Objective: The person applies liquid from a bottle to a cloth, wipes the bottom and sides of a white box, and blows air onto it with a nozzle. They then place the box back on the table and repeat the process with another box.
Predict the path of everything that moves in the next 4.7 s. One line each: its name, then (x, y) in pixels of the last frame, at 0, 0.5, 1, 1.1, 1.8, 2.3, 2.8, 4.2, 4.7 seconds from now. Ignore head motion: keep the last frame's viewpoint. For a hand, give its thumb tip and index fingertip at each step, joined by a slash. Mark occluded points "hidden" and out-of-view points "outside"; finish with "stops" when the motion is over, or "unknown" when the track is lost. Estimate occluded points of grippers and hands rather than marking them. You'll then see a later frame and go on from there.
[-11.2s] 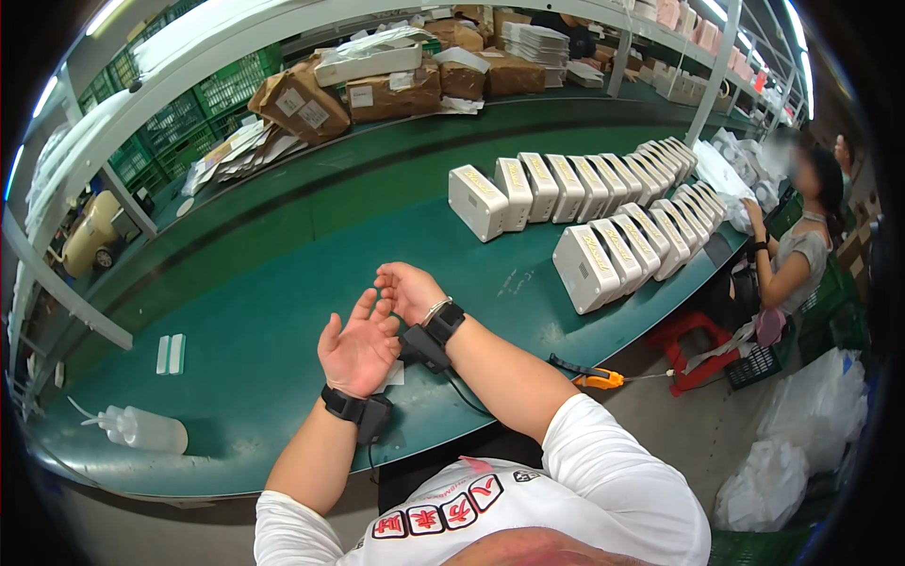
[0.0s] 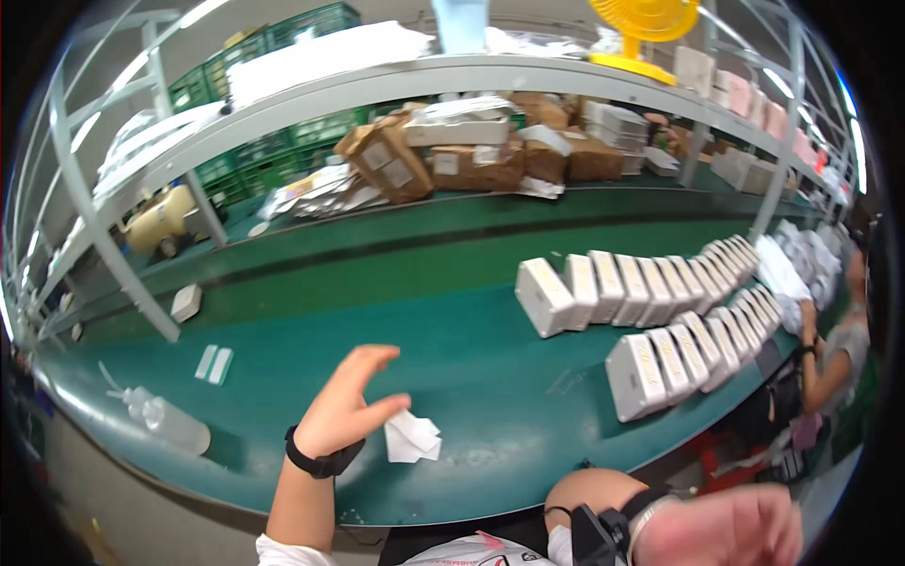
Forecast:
white cloth: (412, 437) (417, 404) (412, 391) (413, 401) (391, 392) (406, 394) (406, 404) (434, 373) (429, 374)
left hand: (383, 403)/(376, 363) (398, 390)/(400, 383) (398, 392)/(399, 385) (399, 400)/(402, 392) (378, 370)/(380, 372) (385, 372)/(390, 373) (392, 384)/(391, 378) (386, 381)/(393, 382) (384, 378)/(391, 380)

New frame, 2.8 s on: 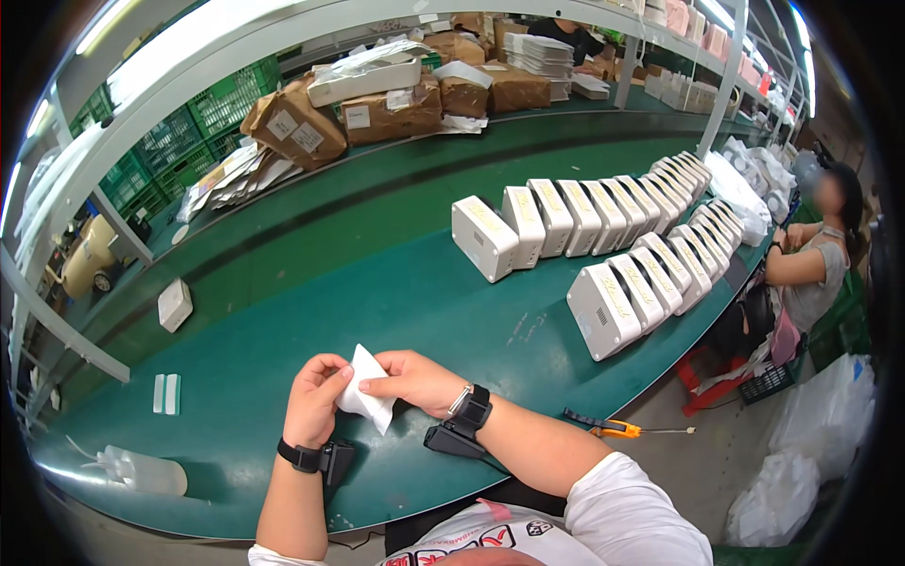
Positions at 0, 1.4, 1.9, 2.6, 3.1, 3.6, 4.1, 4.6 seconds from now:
white cloth: (368, 389) (389, 349) (385, 350) (398, 344) (403, 337) (380, 348) (375, 377) (386, 370)
white box with gold lettering: (174, 304) (174, 304) (174, 304) (174, 304) (174, 304) (280, 243) (277, 343) (214, 529)
left hand: (348, 369)/(345, 361) (341, 366)/(349, 365) (338, 363)/(347, 362) (351, 362)/(358, 360) (310, 308)/(323, 310) (263, 244)/(266, 252) (243, 350)/(272, 335) (233, 481)/(234, 454)
right hand: (363, 383)/(353, 378) (383, 334)/(376, 326) (381, 339)/(374, 323) (399, 333)/(389, 315) (405, 321)/(395, 308) (380, 330)/(368, 320) (370, 373)/(378, 340) (567, 480)/(560, 475)

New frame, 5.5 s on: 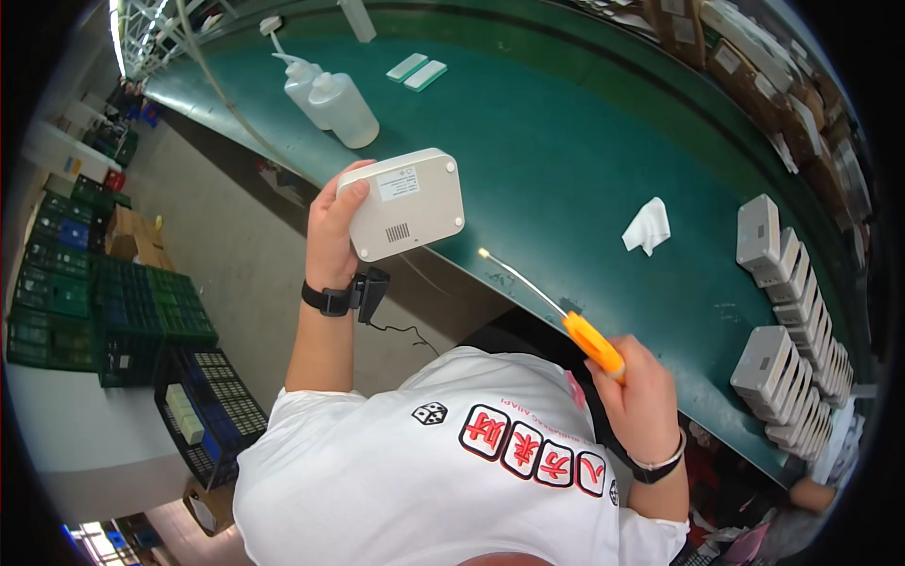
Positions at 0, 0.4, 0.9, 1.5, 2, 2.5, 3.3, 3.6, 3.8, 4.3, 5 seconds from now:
white box with gold lettering: (403, 204) (370, 204) (365, 250) (368, 192) (459, 185) (563, 194) (737, 368) (731, 375) (738, 370) (774, 412) hidden
orange air blow gun: (593, 344) (561, 323) (596, 310) (589, 328) (678, 354) (702, 457) (704, 444) (705, 437) stops
left hand: (361, 179)/(374, 163) (350, 203)/(341, 172) (320, 222)/(359, 201) (315, 207)/(354, 194) (415, 188)/(452, 188) (500, 181)/(535, 190) (666, 292)/(674, 322) (659, 294)/(666, 331) (658, 289)/(669, 328) (699, 316)/(703, 364) (730, 477)/(776, 493)
right hand: (607, 363)/(623, 339) (569, 349)/(594, 344) (586, 343)/(610, 336) (579, 359)/(603, 351) (652, 372)/(651, 358) (697, 434)/(690, 432) (659, 385)/(702, 342) (659, 390)/(698, 350) (670, 385)/(730, 343) (686, 406)/(747, 381) (736, 507)/(762, 534)

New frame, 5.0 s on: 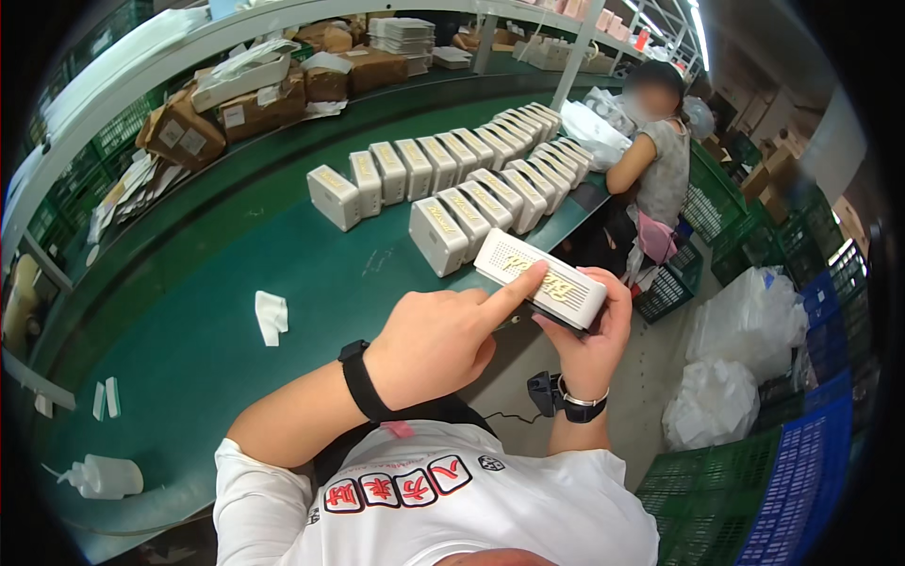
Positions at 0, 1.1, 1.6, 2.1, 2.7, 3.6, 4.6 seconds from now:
white cloth: (270, 317) (270, 317) (270, 317) (270, 317) (284, 323) (343, 335) (314, 308)
white box with gold lettering: (540, 280) (606, 195) (601, 187) (574, 144) stops
translucent squeeze bottle: (109, 477) (109, 477) (109, 477) (109, 477) (109, 477) (109, 477) (274, 427)
left hand: (478, 336)/(524, 275) (209, 449)/(185, 438) (214, 446)/(190, 437) (246, 430)/(234, 412) (269, 312)/(265, 304) (142, 447)/(123, 456) (278, 446)/(279, 402)
right hand: (539, 313)/(591, 276) (618, 195)/(620, 216) (617, 187)/(619, 199) (617, 246)/(607, 234) (435, 390)/(418, 368) (350, 325)/(340, 322) (326, 312)/(319, 290)

